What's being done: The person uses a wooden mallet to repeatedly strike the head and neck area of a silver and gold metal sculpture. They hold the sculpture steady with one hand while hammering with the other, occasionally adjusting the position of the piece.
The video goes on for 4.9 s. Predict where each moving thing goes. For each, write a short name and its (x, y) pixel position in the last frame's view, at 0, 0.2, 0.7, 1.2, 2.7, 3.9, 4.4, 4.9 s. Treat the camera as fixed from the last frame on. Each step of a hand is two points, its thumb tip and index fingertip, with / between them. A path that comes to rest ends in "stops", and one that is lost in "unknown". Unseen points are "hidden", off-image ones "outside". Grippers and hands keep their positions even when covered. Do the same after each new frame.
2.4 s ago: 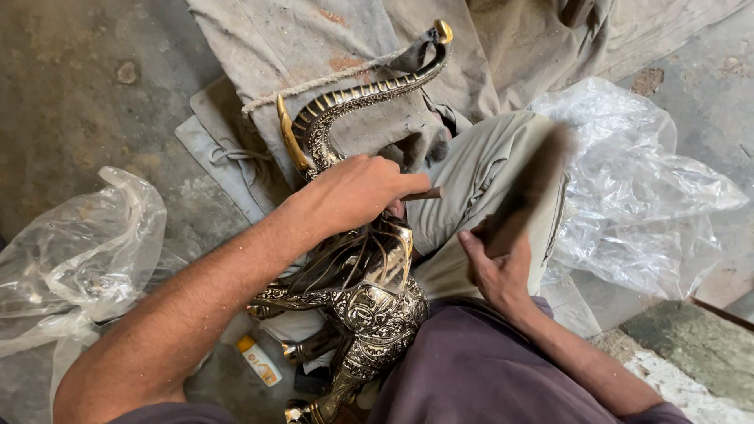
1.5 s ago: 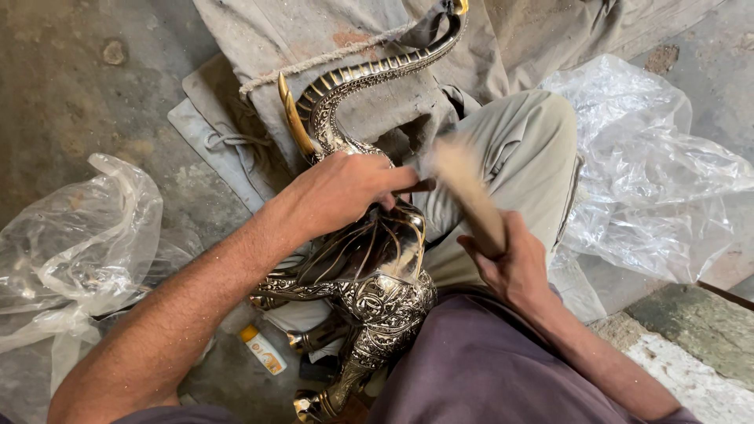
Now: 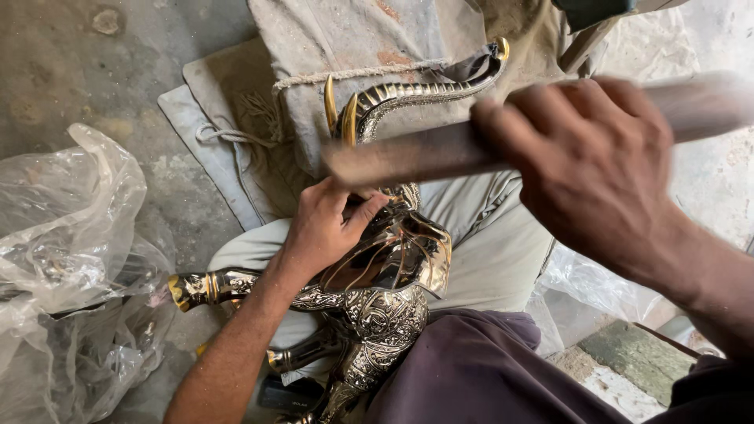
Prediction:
wooden mallet stick: (536, 132) (513, 129) (529, 151) (520, 116) (435, 50) (519, 186) (504, 200) (506, 197)
small metal chisel: (372, 196) (365, 193) (307, 167) (352, 160) (332, 167) (389, 178) (402, 185) (410, 187)
left hand: (384, 199)/(368, 187) (381, 200)/(366, 185) (326, 171)/(302, 155) (363, 166)/(346, 143) (346, 163)/(331, 159) (399, 197)/(389, 159) (403, 198)/(405, 173) (396, 197)/(413, 176)
right hand: (514, 127)/(499, 94) (492, 112)/(461, 79) (557, 169)/(551, 114) (543, 125)/(541, 83) (382, 61)/(362, 43) (504, 232)/(525, 220) (507, 223)/(534, 202) (505, 231)/(531, 203)

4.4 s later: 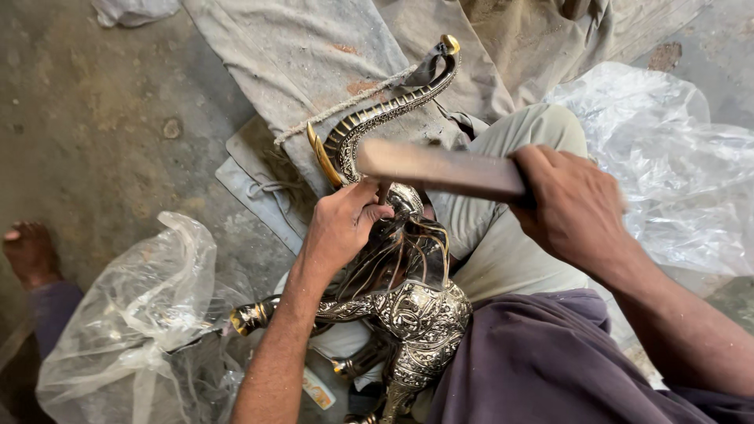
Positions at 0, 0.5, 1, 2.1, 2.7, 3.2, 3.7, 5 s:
wooden mallet stick: (489, 179) (490, 175) (517, 173) (522, 184) (518, 149) (460, 125) (506, 138) (474, 139)
small metal chisel: (383, 196) (390, 195) (394, 202) (401, 217) (342, 204) (366, 193) (369, 205) (366, 198)
left hand: (389, 207)/(382, 184) (381, 208)/(388, 185) (374, 218)/(387, 202) (375, 230)/(390, 216) (358, 207)/(345, 197) (384, 203)/(367, 190) stops
right hand: (501, 200)/(519, 170) (502, 208)/(517, 173) (488, 216)/(513, 192) (500, 214)/(514, 190) (507, 201)/(530, 158) (499, 147)/(481, 108) (489, 133)/(470, 111) (499, 143)/(476, 121)

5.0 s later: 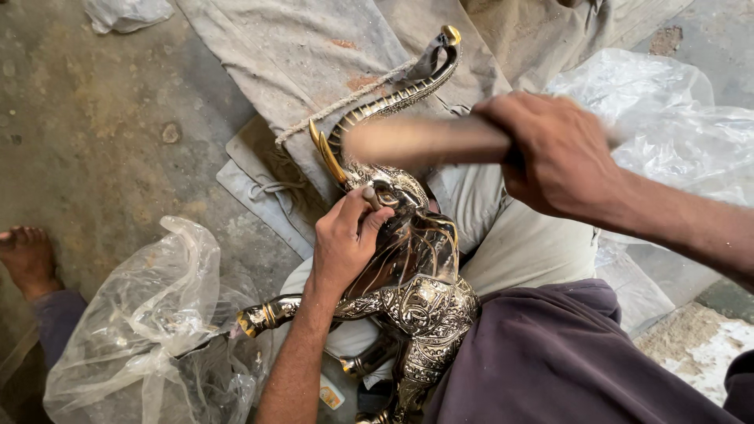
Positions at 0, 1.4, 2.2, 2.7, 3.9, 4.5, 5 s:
wooden mallet stick: (483, 139) (487, 145) (516, 159) (518, 195) (620, 197) (504, 211) (508, 210)
small metal chisel: (373, 200) (382, 202) (399, 207) (363, 190) (399, 211) (402, 218) (403, 217)
left hand: (392, 209)/(374, 196) (393, 220)/(378, 195) (391, 227)/(390, 203) (379, 204)/(365, 180) (386, 213)/(404, 192) (379, 213)/(408, 192) (380, 214)/(408, 193)
right hand: (509, 143)/(485, 121) (511, 169)/(494, 137) (512, 185)/(505, 163) (521, 224)/(525, 186) (523, 216)/(549, 195) (520, 218)/(533, 195) (530, 216)/(537, 193)

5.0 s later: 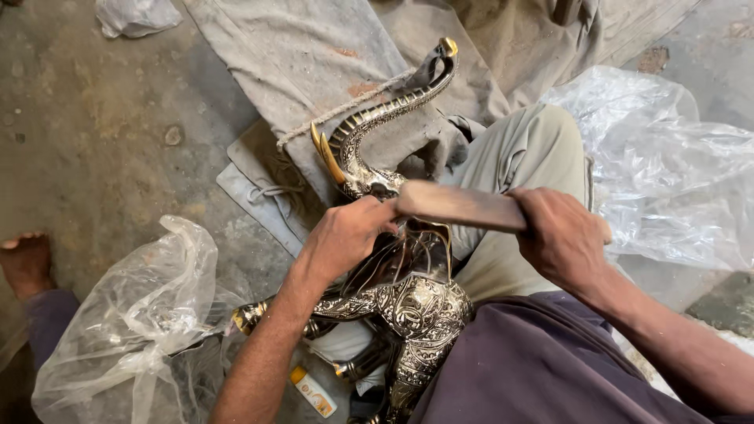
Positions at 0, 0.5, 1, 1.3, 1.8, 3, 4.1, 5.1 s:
wooden mallet stick: (497, 212) (502, 202) (518, 131) (424, 116) (402, 124) (486, 116) (473, 113) (484, 115)
small metal chisel: (396, 218) (392, 208) (360, 194) (359, 194) (358, 196) (367, 197) stops
left hand: (374, 215)/(401, 194) (378, 219)/(381, 197) (374, 204)/(363, 190) (377, 198)/(364, 193) (376, 201)/(366, 191) (382, 201)/(372, 194) (382, 202)/(372, 190) (387, 202)/(380, 189)
right hand: (518, 218)/(524, 196) (525, 219)/(519, 190) (531, 187)/(530, 127) (480, 135)/(450, 99) (446, 123)/(413, 98) (464, 123)/(428, 102) (446, 128)/(414, 106) (440, 125)/(414, 106)

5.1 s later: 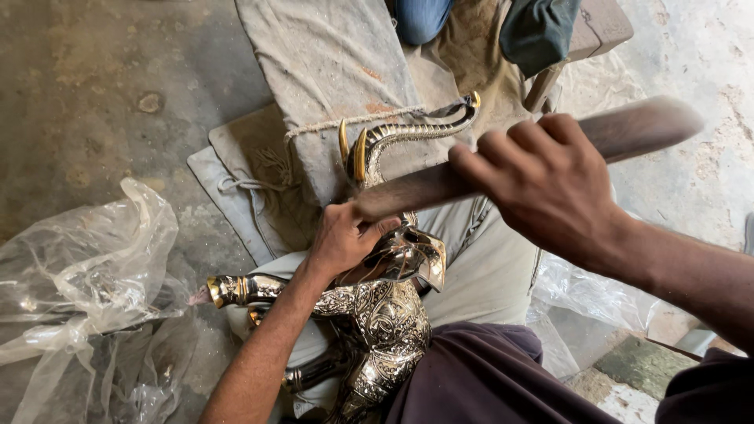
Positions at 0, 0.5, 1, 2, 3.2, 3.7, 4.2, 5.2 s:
wooden mallet stick: (524, 160) (460, 169) (472, 183) (548, 180) (529, 193) (516, 197) (506, 207) (514, 196)
small metal chisel: (376, 215) (377, 216) (372, 208) (361, 189) (433, 193) stops
left hand: (397, 220)/(389, 206) (398, 224)/(390, 212) (391, 231)/(384, 208) (377, 197)/(367, 186) (429, 215)/(436, 187) (430, 212)/(431, 187) (424, 208)/(425, 188) (423, 212)/(422, 189)
right hand: (480, 159)/(465, 136) (484, 174)/(474, 143) (498, 168)/(482, 143) (550, 216)/(566, 186) (514, 241)/(522, 204) (517, 233)/(519, 192) (512, 226)/(510, 191) (514, 234)/(512, 199)

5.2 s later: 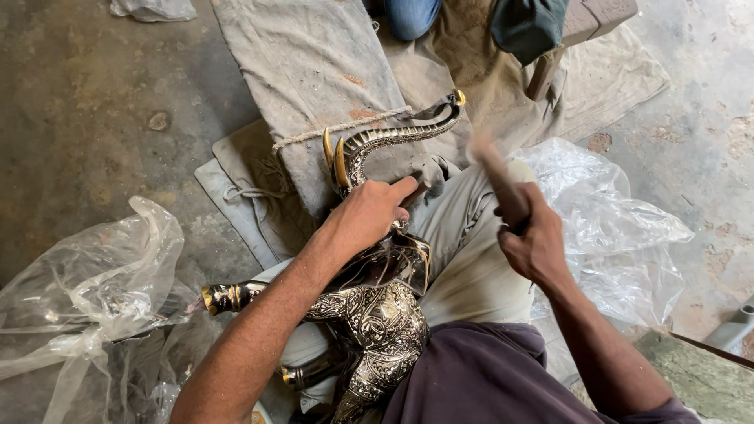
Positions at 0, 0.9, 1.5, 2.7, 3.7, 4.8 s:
wooden mallet stick: (507, 192) (488, 216) (492, 214) (464, 164) (438, 139) (443, 141)
small metal chisel: (413, 194) (415, 204) (412, 206) (362, 196) stops
left hand: (409, 214)/(407, 192) (404, 216)/(409, 198) (401, 220)/(400, 204) (377, 210)/(360, 197) stops
right hand: (509, 231)/(505, 195) (500, 244)/(500, 212) (499, 251)/(503, 216) (478, 168)/(462, 134) (472, 162)/(451, 133) (469, 150)/(453, 125)

